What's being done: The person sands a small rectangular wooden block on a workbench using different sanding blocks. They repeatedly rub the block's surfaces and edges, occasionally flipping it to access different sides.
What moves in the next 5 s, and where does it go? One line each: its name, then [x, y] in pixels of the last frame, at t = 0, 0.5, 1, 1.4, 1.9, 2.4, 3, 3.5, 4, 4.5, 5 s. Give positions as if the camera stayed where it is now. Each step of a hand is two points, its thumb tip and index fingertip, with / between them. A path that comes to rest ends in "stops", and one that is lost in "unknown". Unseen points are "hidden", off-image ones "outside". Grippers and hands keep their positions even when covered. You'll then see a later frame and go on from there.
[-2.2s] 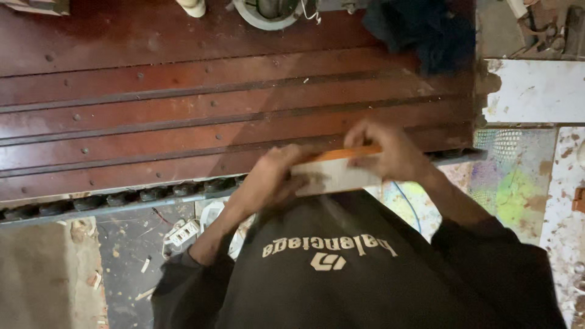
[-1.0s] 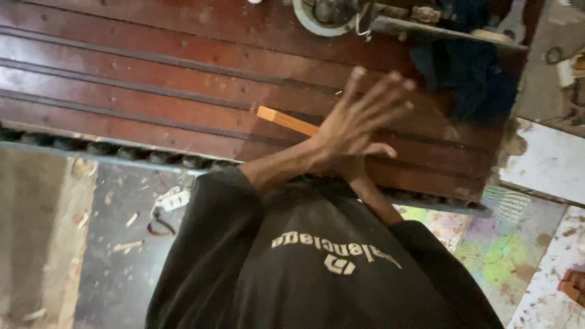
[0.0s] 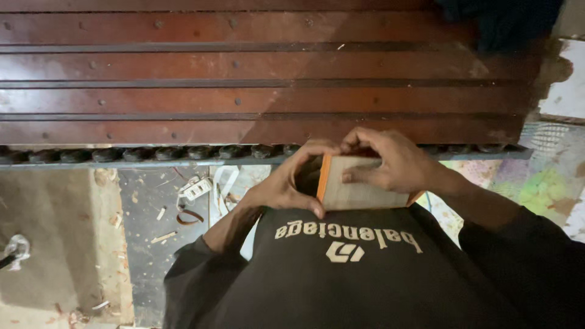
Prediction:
small pale wooden block with orange edging: [364, 183] [355, 187] [217, 51] outside outside outside hidden hidden hidden hidden hidden
small pale wood-grain block: hidden hidden hidden outside outside [108, 67] [280, 27] [261, 20] [294, 15] [279, 7] [183, 8]
left hand: [322, 213]/[337, 149] [329, 163]/[329, 162] [290, 91]/[197, 42] outside outside [103, 37]/outside [208, 32]/[194, 5] [252, 46]/[231, 22] [260, 39]/[249, 25] [242, 32]/[233, 20] unknown
right hand: [342, 179]/[343, 149] [340, 185]/[343, 159] [269, 58]/[270, 9] [279, 80]/[271, 69] [283, 70]/[277, 57] [283, 24]/[272, 2] outside [269, 53]/[262, 7] [278, 43]/[273, 4] [260, 30]/outside [179, 36]/[164, 18]

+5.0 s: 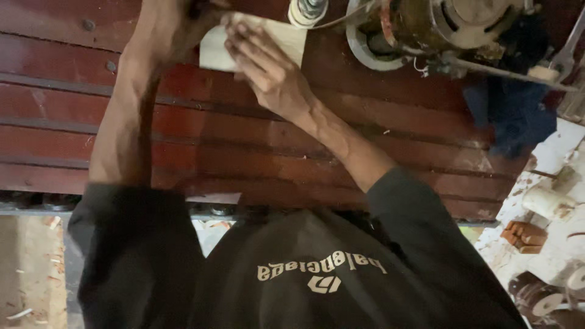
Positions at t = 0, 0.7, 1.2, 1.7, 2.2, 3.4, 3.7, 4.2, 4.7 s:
small pale wood-grain block: [253, 46] [257, 34] [245, 31] [309, 136] [295, 135] [425, 277] [427, 284] [429, 185] [410, 178]
right hand: [237, 70]/[230, 51] [312, 178]/[294, 176] [373, 214]/[384, 184] [377, 157]/[365, 137] [329, 148]/[341, 139] [414, 289]/[408, 257] [415, 286]/[411, 258] [411, 197]/[409, 188] [444, 188]/[475, 148]

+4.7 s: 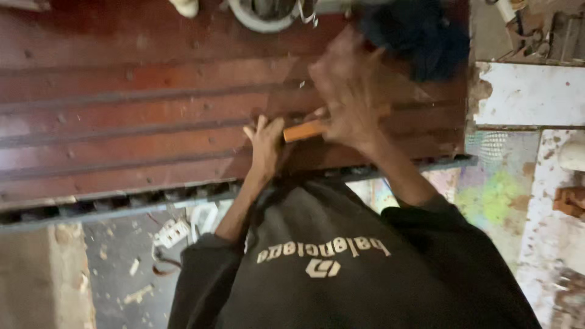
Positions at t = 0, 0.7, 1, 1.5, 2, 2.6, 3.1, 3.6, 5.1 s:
small pale wood-grain block: [324, 126] [324, 125] [334, 109] [332, 115] [331, 108] [322, 123] [322, 137] [305, 163] [326, 110]
left hand: [295, 138]/[295, 122] [294, 144]/[299, 125] [297, 136]/[297, 117] [295, 136]/[298, 117] [300, 131]/[298, 117] [301, 127]/[300, 111] [302, 151]/[291, 104] [268, 163]/[273, 164] [292, 137]/[276, 101]
right hand: [328, 111]/[332, 58] [322, 90]/[344, 44] [243, 142]/[227, 90] [313, 88]/[324, 38] [231, 122]/[223, 67] [286, 102]/[297, 51] [346, 143]/[348, 116] [329, 168]/[333, 144] [341, 123]/[335, 86]

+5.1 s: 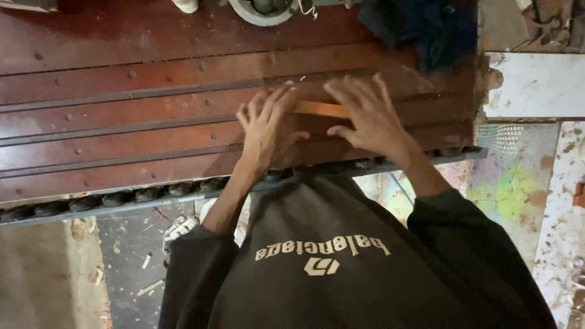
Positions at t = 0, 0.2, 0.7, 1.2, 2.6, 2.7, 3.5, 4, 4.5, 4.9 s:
small pale wood-grain block: [329, 111] [327, 117] [318, 92] [336, 190] outside outside outside hidden hidden hidden
small white-faced wooden block: hidden hidden hidden hidden outside outside outside [144, 80] [234, 74] [256, 69]
left hand: [297, 138]/[280, 104] [299, 127]/[293, 112] [303, 121]/[292, 115] [288, 216]/[288, 162] [132, 147]/[117, 142] [121, 141]/[106, 137] outside [131, 128]/[117, 102] [165, 147]/[159, 90] [241, 98]/[223, 71]
right hand: [345, 124]/[339, 87] [352, 88]/[370, 38] [328, 114]/[354, 77] [351, 202]/[339, 165] outside outside [177, 95]/[161, 66] [198, 115]/[201, 94] [216, 129]/[213, 81] [253, 97]/[250, 58]

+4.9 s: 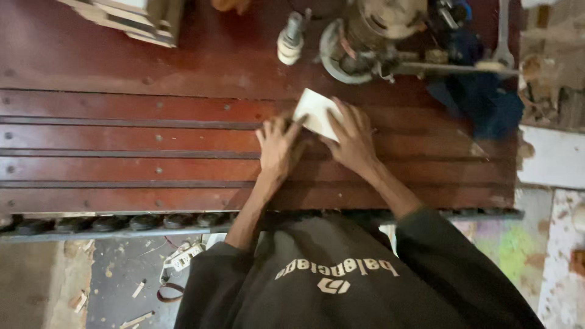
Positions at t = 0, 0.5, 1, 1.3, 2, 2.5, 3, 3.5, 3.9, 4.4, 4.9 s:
small white-faced wooden block: [324, 116] [321, 118] [334, 119] [311, 106] [335, 154] [295, 115] [306, 121] [334, 138] [296, 103] [299, 154] [315, 160]
thin orange-brown edge banding strip: hidden hidden hidden [282, 67] [262, 79] [16, 239] hidden hidden hidden hidden hidden
thin orange-brown edge banding strip: hidden hidden hidden hidden hidden hidden hidden hidden [277, 72] [266, 97] [261, 103]
left hand: [301, 137]/[293, 113] [297, 135]/[290, 120] [306, 134]/[299, 123] [286, 118]/[278, 108] [251, 86]/[248, 83] [49, 215]/[50, 210] [224, 138]/[217, 128] [293, 81]/[282, 68] [243, 79]/[238, 67] [265, 87]/[257, 80] [254, 98]/[257, 93]
right hand: [317, 139]/[324, 107] [311, 137]/[312, 107] [318, 135]/[321, 111] [298, 121]/[298, 100] [321, 165]/[326, 148] [279, 136]/[282, 116] [288, 140]/[290, 114] [313, 154]/[321, 131] [276, 122]/[280, 98] [281, 172]/[284, 150] [296, 176]/[300, 156]

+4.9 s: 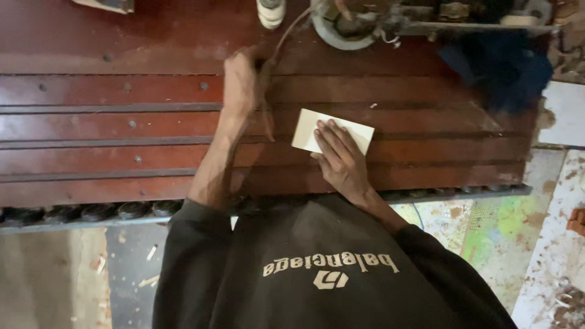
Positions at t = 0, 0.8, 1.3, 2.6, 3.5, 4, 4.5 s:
small white-faced wooden block: [333, 134] [323, 75] [345, 99] [225, 70] [228, 52] outside [272, 65]
thin orange-brown edge banding strip: [271, 64] [82, 259] hidden hidden hidden hidden hidden
left hand: [262, 58]/[265, 50] [76, 232]/[74, 227] [279, 41]/[269, 26] [183, 80]/[184, 64] [225, 72]/[197, 50] [205, 16]/outside [294, 86]/[228, 30]
right hand: [311, 151]/[315, 129] [303, 100]/[303, 66] [319, 121]/[327, 93] [216, 101]/[203, 92] [268, 82]/[236, 71] [334, 132]/[325, 105] [344, 168]/[368, 121]

